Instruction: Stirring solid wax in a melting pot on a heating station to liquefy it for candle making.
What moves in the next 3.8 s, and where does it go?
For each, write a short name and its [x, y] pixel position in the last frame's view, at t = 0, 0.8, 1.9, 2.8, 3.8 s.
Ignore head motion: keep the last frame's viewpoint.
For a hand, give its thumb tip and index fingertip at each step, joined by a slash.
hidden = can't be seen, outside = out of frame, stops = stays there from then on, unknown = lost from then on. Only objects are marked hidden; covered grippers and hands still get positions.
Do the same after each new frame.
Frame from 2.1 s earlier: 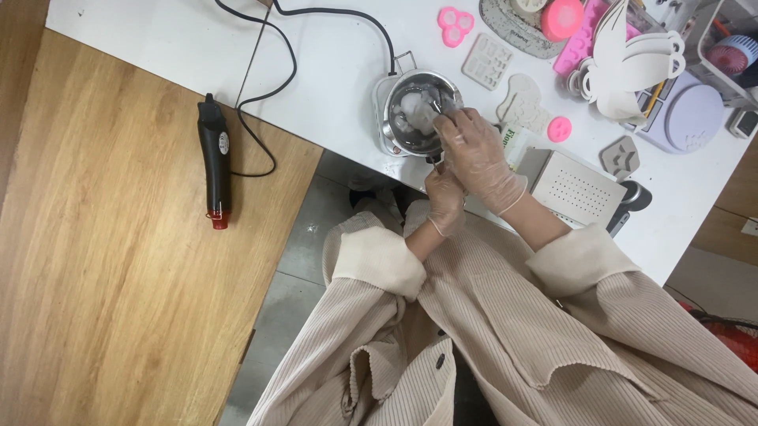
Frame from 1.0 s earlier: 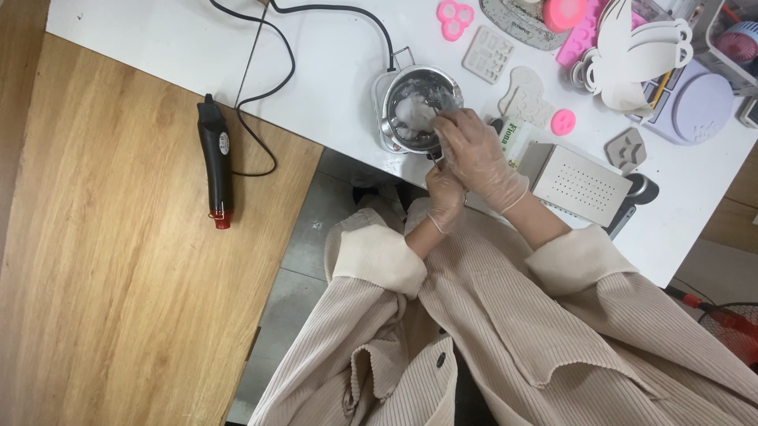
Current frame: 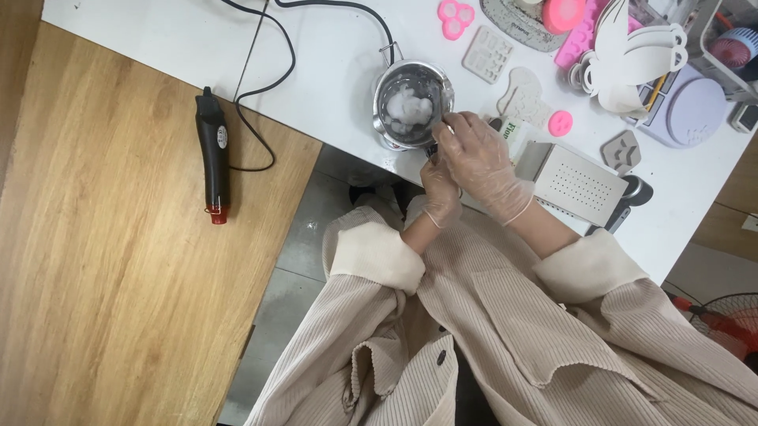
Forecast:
steel melting pot: [413, 105] [413, 103] [414, 104] [427, 102] [447, 99]
small gold stirring spoon: [439, 116] [433, 110] [432, 122] [519, 92] [503, 105]
left hand: [446, 146]/[457, 154] [459, 155]/[460, 146] [449, 146]/[458, 145] [435, 150]/[435, 165] [445, 150]/[439, 180]
right hand: [443, 148]/[437, 128] [438, 149]/[431, 128] [445, 137]/[441, 121] [565, 64]/[537, 83] [535, 68]/[515, 85]

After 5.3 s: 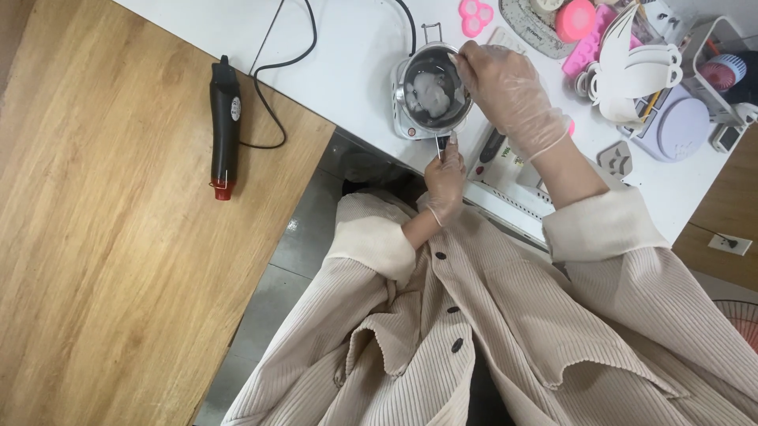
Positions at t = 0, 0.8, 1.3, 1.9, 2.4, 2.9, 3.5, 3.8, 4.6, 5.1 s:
small gold stirring spoon: [459, 78] [468, 70] [469, 69] [476, 65] [466, 78] [486, 81] [478, 86] [487, 83] [476, 88] [490, 73]
left hand: [452, 139]/[459, 158] [451, 133]/[456, 155] [452, 131]/[457, 155] [450, 131]/[458, 150] [452, 133]/[455, 153] [452, 138]/[451, 163] [449, 141]/[446, 164] [449, 140]/[448, 162] [448, 138]/[446, 164] [444, 140]/[441, 165]
right hand: [458, 61]/[470, 62] [465, 47]/[473, 56] [467, 41]/[473, 57] [478, 32]/[480, 54] [481, 39]/[473, 66] [502, 41]/[492, 68] [497, 51]/[482, 76] [506, 45]/[491, 70] [494, 52]/[483, 77] [495, 52]/[495, 65]

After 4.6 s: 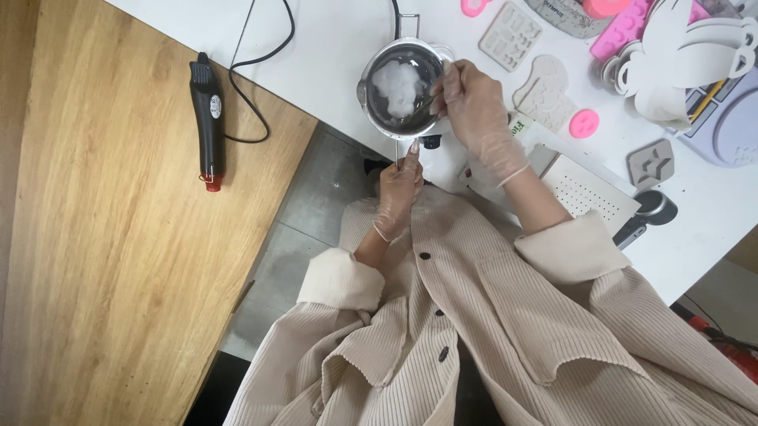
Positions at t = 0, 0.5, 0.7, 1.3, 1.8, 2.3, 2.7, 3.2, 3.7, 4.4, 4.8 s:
steel melting pot: [406, 89] [403, 88] [399, 92] [402, 89] [404, 92] [403, 95] [399, 92] [421, 98] [430, 93] [469, 122] [469, 122]
small gold stirring spoon: [432, 98] [433, 90] [427, 92] [413, 104] [423, 90] [435, 83] [455, 85] [460, 95] [459, 110] [446, 118] [472, 129]
left hand: [416, 146]/[414, 173] [414, 147]/[411, 173] [411, 147]/[408, 173] [410, 144]/[406, 172] [405, 145]/[403, 174] [402, 148]/[399, 178] [396, 145]/[397, 170] [417, 160]/[407, 169] [414, 159]/[387, 151] [598, 241]/[529, 215] [461, 125]/[416, 91]
right hand: [446, 60]/[444, 83] [431, 68]/[441, 78] [432, 65]/[437, 84] [417, 83]/[422, 99] [429, 82]/[435, 81] [444, 81]/[445, 79] [480, 78]/[469, 83] [489, 89]/[471, 92] [481, 96]/[467, 108] [463, 116]/[455, 119] [487, 115]/[478, 114]

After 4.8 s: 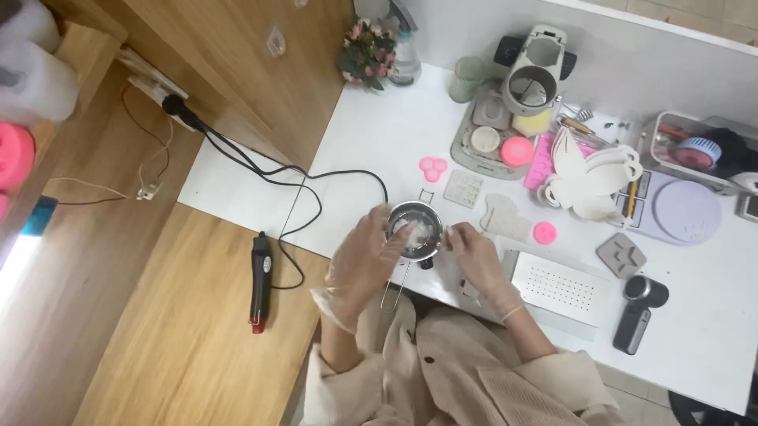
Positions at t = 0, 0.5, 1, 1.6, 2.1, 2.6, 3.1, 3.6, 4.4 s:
steel melting pot: [415, 231] [400, 225] [407, 221] stops
small gold stirring spoon: [438, 240] [422, 239] [432, 235] [428, 225] [422, 230] [421, 239] [421, 237] [420, 237] [408, 236]
left hand: [410, 234]/[384, 221] [397, 275]/[395, 270] [394, 260]/[385, 269] [397, 259]/[385, 278] [399, 260]/[386, 277] [399, 260]/[383, 280] stops
right hand: [444, 229]/[440, 230] [430, 240]/[433, 241] [445, 237]/[437, 230] [432, 228]/[432, 222] [429, 231]/[430, 225] [425, 243]/[432, 237] [435, 242]/[429, 236] [435, 245]/[422, 237] [423, 244]/[415, 234]

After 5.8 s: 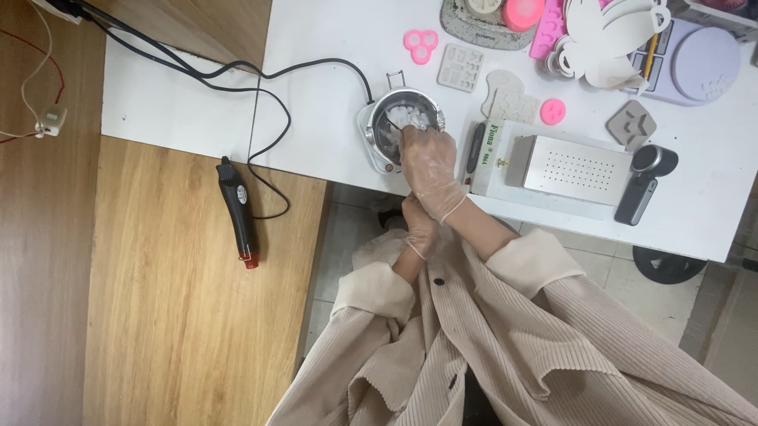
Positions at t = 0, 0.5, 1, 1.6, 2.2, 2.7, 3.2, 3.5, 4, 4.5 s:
steel melting pot: [405, 127] [406, 124] [414, 121] [417, 121] [419, 120] [421, 119] [417, 117] [411, 114] stops
small gold stirring spoon: [396, 125] [417, 119] [434, 121] [451, 109] [437, 118] [432, 103] [437, 108] [443, 113] [435, 112] [431, 109]
left hand: [437, 191]/[434, 190] [431, 167]/[440, 188] [434, 165]/[437, 189] [432, 167]/[432, 193] [433, 167]/[433, 193] [433, 166]/[435, 195] [432, 164]/[437, 191] stops
right hand: [405, 139]/[409, 143] [430, 120]/[436, 125] [444, 125]/[440, 113] [459, 108]/[457, 101] [448, 120]/[445, 113] [449, 112]/[443, 100] [448, 121]/[447, 108] [451, 125]/[456, 124] [443, 127]/[444, 116] [440, 123]/[438, 112]

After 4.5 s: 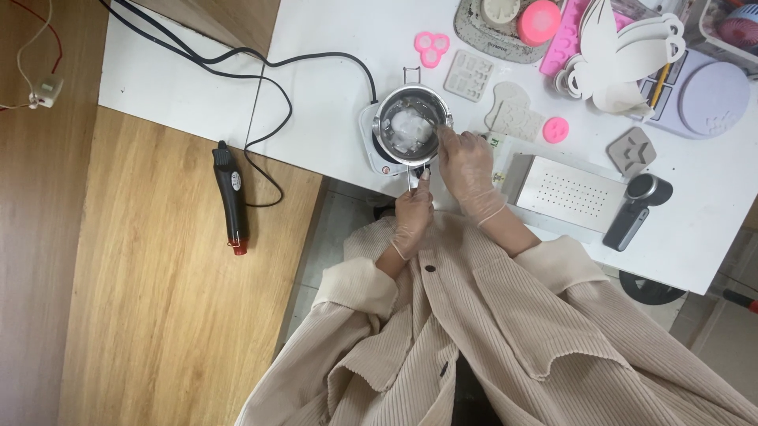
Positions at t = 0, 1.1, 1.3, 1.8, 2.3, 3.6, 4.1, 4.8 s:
steel melting pot: [412, 124] [416, 129] [419, 131] [423, 131] [431, 131] [420, 126] stops
small gold stirring spoon: [435, 125] [422, 131] [427, 135] [454, 124] [446, 134] [441, 119] [428, 120] [429, 126]
left hand: [427, 174]/[427, 198] [413, 180]/[399, 206] [411, 180]/[396, 203] [410, 177]/[390, 202] [415, 177]/[394, 206] [409, 175]/[396, 197] stops
right hand: [443, 140]/[442, 129] [446, 146]/[438, 133] [455, 148]/[440, 134] [471, 140]/[460, 126] [471, 145]/[459, 133] [450, 119]/[448, 113] [437, 122]/[437, 117] [437, 128]/[436, 130]

